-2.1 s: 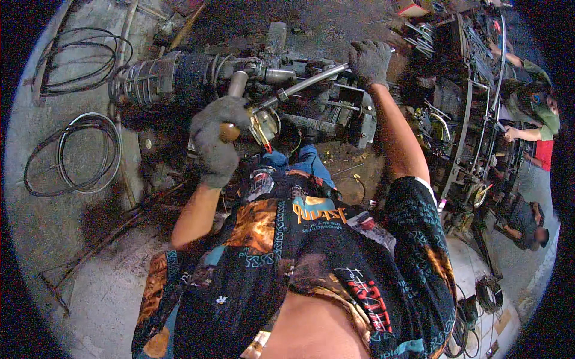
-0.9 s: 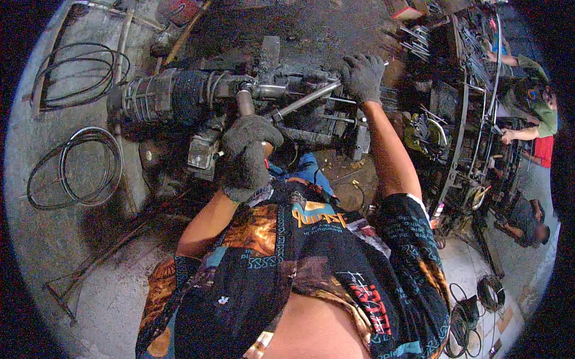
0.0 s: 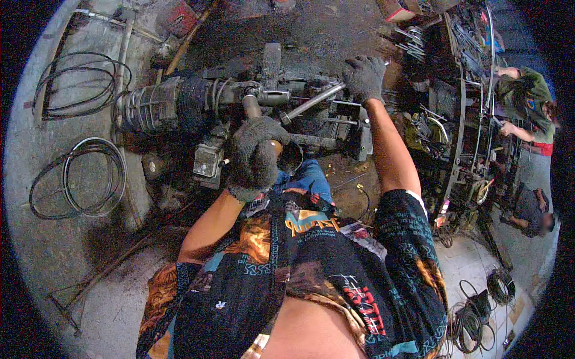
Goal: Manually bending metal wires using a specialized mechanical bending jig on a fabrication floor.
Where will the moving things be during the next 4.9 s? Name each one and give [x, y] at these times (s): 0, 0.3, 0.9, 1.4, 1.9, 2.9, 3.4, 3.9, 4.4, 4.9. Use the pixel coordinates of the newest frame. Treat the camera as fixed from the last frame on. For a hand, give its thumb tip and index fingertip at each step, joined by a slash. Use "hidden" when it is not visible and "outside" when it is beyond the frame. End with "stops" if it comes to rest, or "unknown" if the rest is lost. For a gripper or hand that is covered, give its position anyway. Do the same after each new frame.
machine lever with brown knob: [252, 109] [244, 113] [240, 118] stops
left hand: [276, 139]/[281, 139] [267, 141]/[271, 141] [256, 147]/[264, 143] [258, 143]/[263, 138] [257, 143]/[265, 141] [256, 145]/[262, 140] [254, 143]/[262, 141] [254, 144]/[261, 141] stops

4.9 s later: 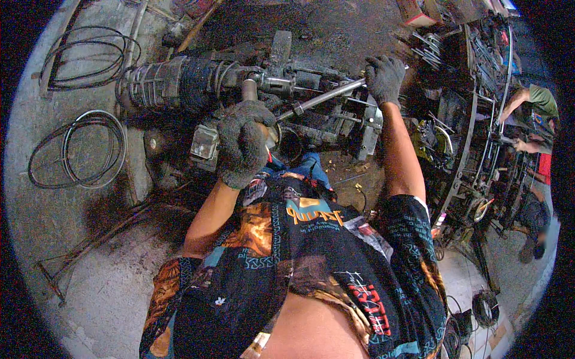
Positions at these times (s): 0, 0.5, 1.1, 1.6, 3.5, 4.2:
machine lever with brown knob: [249, 92] [250, 94] [249, 94] [249, 94] [204, 48] [237, 62]
left hand: [260, 119]/[266, 119] [262, 118]/[267, 120] [264, 121]/[269, 120] [263, 119]/[267, 120] [187, 17]/[180, 14] [259, 17]/[265, 33]

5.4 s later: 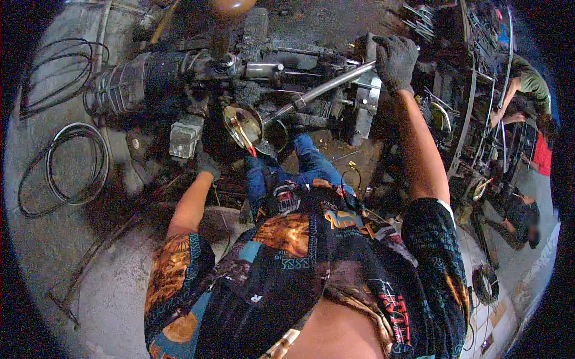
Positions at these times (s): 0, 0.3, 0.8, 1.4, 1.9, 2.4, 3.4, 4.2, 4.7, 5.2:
machine lever with brown knob: [225, 25] [225, 25] [205, 14] [194, 18] [209, 2] outside outside [187, 7] [156, 27] [150, 23]
long steel vise handle bar: [340, 81] [335, 81] [351, 77] [332, 59] [352, 76] [361, 50] [340, 57] [322, 52] [333, 62] [333, 62]
thin metal rod: [304, 74] [304, 74] [304, 74] [304, 74] [304, 74] [304, 74] [304, 74] [304, 74] [313, 70] [410, 95]
left hand: [224, 162]/[216, 160] [224, 154]/[216, 155] outside outside outside outside outside outside outside outside
right hand: [378, 45]/[378, 36] [350, 56]/[352, 44] [262, 109]/[254, 96] [321, 44]/[323, 32] [320, 90]/[322, 80] [352, 51]/[355, 39] [320, 45]/[319, 36] [315, 46]/[322, 41] [308, 73]/[310, 70] [408, 80]/[401, 80]

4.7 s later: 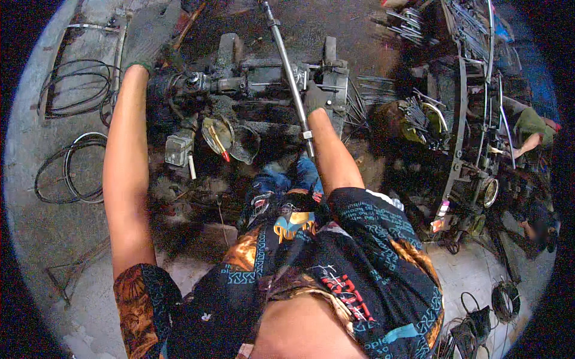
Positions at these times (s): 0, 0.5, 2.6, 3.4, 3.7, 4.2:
machine lever with brown knob: [166, 52] [164, 48] [127, 61] [152, 52] [146, 57] [165, 42]
thin metal rod: [301, 87] [390, 102] [438, 104] stops
thin metal rod: hidden hidden hidden [424, 149] [402, 137] [375, 108]
left hand: [179, 6]/[168, 14] [173, 3]/[162, 5] [103, 27]/[104, 32] [135, 14]/[136, 21] [138, 20]/[134, 28] outside/[165, 3]
right hand: [305, 92]/[306, 89] [396, 90]/[389, 91] [415, 118]/[416, 120] [413, 146]/[416, 146] [394, 159]/[389, 157] [375, 144]/[376, 136]

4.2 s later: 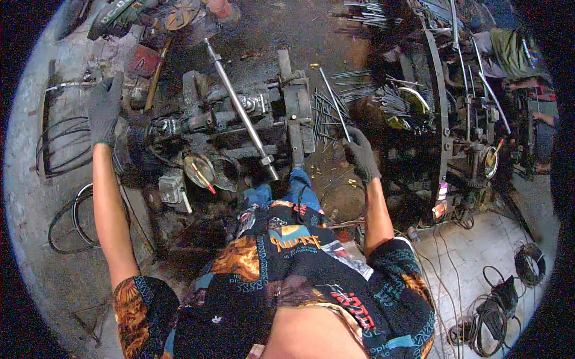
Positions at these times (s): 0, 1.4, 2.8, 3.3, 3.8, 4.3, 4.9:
machine lever with brown knob: [126, 115] [102, 136] [97, 139] [101, 131] [104, 135] [123, 121] [126, 119]
thin metal rod: hidden hidden hidden [400, 114] [385, 118] [323, 111] [304, 107]
left hand: [119, 74]/[115, 81] [75, 114]/[77, 111] [77, 112]/[80, 114] [77, 103]/[80, 104] [86, 102]/[89, 100] [111, 83]/[108, 93] [118, 75]/[111, 82]
right hand: [344, 142]/[344, 133] [383, 88]/[390, 85] [397, 112]/[402, 109] [391, 119]/[396, 125] [384, 144]/[379, 143] [347, 129]/[347, 123] [334, 110]/[336, 104]

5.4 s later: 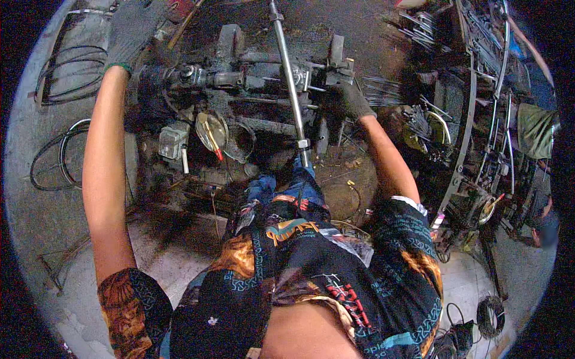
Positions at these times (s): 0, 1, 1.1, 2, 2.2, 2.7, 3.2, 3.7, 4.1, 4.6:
machine lever with brown knob: [151, 47] [162, 45] [161, 46] [183, 36] [179, 39] [170, 41] [167, 48] [164, 52] [165, 51] [173, 41]
long steel vise handle bar: [290, 83] [290, 83] [284, 77] [280, 80] [295, 74] [280, 74] stops
thin metal rod: [314, 88] [271, 82] [271, 82] hidden hidden [285, 81] [287, 80] [282, 81] [292, 80] [294, 77]
left hand: outside/[145, 13] outside/[165, 8] outside/[165, 5] outside outside outside/[172, 4] outside/[171, 3] outside/[165, 4] outside/[168, 5] outside
right hand: [330, 93]/[330, 86] [317, 122]/[315, 117] [313, 122]/[310, 120] [308, 75]/[306, 55] [322, 82]/[320, 60] [328, 104]/[325, 89] [328, 87]/[325, 81] [290, 80]/[301, 63] [308, 74]/[321, 68] [349, 93]/[353, 87]

